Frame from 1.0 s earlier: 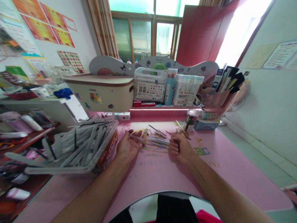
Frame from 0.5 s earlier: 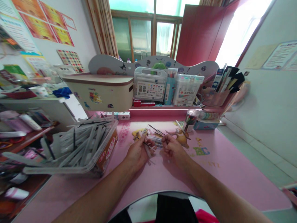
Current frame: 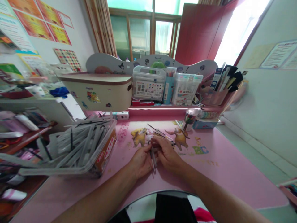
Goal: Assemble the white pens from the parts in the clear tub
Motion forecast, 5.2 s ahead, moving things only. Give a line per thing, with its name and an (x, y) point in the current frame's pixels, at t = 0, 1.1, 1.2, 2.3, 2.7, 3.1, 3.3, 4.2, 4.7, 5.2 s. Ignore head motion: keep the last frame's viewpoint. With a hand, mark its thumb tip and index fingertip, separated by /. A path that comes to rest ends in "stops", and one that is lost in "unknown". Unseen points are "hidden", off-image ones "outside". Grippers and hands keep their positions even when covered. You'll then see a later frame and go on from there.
white translucent pen: (153, 159) (85, 126) (82, 124) hidden hidden hidden hidden hidden hidden hidden
white translucent pen: hidden hidden hidden hidden hidden (159, 129) (157, 131) (153, 134) (152, 137) (146, 150)
right hand: (161, 153)/(151, 141) (162, 147)/(159, 138) (162, 147)/(159, 138) (165, 144)/(163, 145) (161, 146)/(160, 146) (163, 138)/(161, 132) (159, 141)/(156, 138) (158, 142)/(153, 144) (166, 134)/(162, 139) (164, 136)/(168, 147)

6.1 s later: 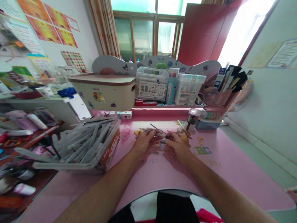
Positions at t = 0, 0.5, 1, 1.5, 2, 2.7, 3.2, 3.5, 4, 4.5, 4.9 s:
white translucent pen: (152, 133) (152, 133) (153, 134) (149, 130) (141, 130) (153, 144) (159, 147) (159, 147) (154, 132) (87, 116) (69, 107)
black ink refill: hidden hidden hidden hidden (155, 153) (153, 135) hidden hidden hidden hidden (80, 143)
left hand: (157, 130)/(159, 133) (157, 130)/(158, 133) (159, 131)/(159, 134) (151, 125)/(152, 130) (142, 126)/(143, 125) (156, 135)/(157, 136) (163, 146)/(164, 141) (163, 146)/(164, 140) (161, 132)/(160, 135) (102, 124)/(105, 118) (92, 113)/(90, 107)
right hand: (163, 139)/(166, 139) (166, 135)/(166, 138) (165, 135)/(165, 142) (164, 142)/(167, 139) (166, 166)/(170, 166) (166, 143)/(166, 140) (165, 143)/(160, 139) (167, 146)/(162, 138) (172, 139)/(168, 133) (168, 142)/(165, 138) (168, 142)/(165, 139)

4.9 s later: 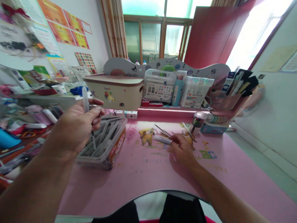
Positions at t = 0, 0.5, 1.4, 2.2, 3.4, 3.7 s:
white translucent pen: (86, 104) (106, 115) hidden hidden hidden hidden
white translucent pen: hidden hidden hidden hidden (159, 140) (162, 147)
left hand: (104, 111)/(103, 105) (108, 121)/(111, 121) (106, 125)/(113, 112) (137, 128)/(141, 120) (163, 140)/(164, 143) (166, 145)/(165, 144)
right hand: (173, 143)/(169, 140) (171, 145)/(169, 142) (172, 145)/(169, 142) (176, 142)/(173, 142) (170, 139)/(169, 142) (163, 150)/(161, 149)

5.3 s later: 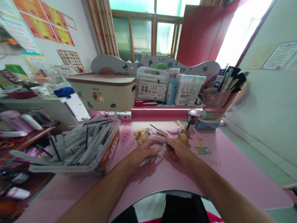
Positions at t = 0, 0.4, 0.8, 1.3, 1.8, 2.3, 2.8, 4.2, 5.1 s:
white translucent pen: (151, 157) (150, 141) (149, 141) (150, 140) (150, 140) (149, 139) (143, 140) (156, 155) (94, 110)
black ink refill: hidden hidden hidden hidden hidden hidden (158, 149) (158, 152) (99, 107)
left hand: (160, 150)/(163, 146) (158, 145)/(160, 139) (154, 138)/(157, 139) (155, 137)/(156, 140) (155, 137)/(155, 139) (152, 136)/(154, 139) (138, 133)/(142, 131) (160, 154)/(158, 142) (105, 124)/(109, 120)
right hand: (165, 138)/(168, 148) (165, 136)/(170, 148) (165, 137)/(165, 142) (163, 138)/(166, 146) (163, 140)/(164, 147) (169, 149)/(167, 141) (171, 157)/(173, 156) (166, 142)/(155, 142) (166, 143)/(163, 138)

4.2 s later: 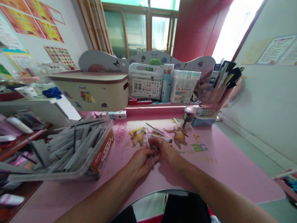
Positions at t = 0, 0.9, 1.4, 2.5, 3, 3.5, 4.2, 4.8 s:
white translucent pen: (151, 155) (78, 111) (79, 122) (80, 127) hidden hidden hidden hidden
black ink refill: (154, 152) (85, 107) hidden (79, 126) (77, 129) (74, 132) hidden hidden
left hand: (156, 153)/(154, 142) (92, 126)/(97, 121) (77, 130)/(78, 128) (78, 128)/(78, 126) unknown
right hand: (161, 141)/(150, 142) (161, 142)/(158, 137) (161, 144)/(158, 139) (160, 145)/(157, 140) (161, 142)/(160, 138) (162, 142)/(160, 139) (162, 147)/(161, 148) (155, 148)/(149, 142)

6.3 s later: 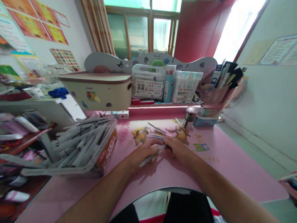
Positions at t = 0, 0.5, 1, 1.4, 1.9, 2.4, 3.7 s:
white translucent pen: (149, 159) (149, 138) (147, 137) (148, 137) (148, 138) (148, 138) (136, 139)
left hand: (160, 147)/(162, 145) (155, 139)/(156, 138) (154, 137)/(154, 137) (154, 137)/(155, 137) (154, 137)/(154, 137) (152, 136)/(153, 136) (138, 135)/(137, 131)
right hand: (162, 137)/(165, 146) (165, 134)/(164, 143) (161, 140)/(162, 141) (161, 138)/(164, 141) (162, 137)/(163, 143) (161, 139)/(164, 144) (166, 157)/(172, 160)

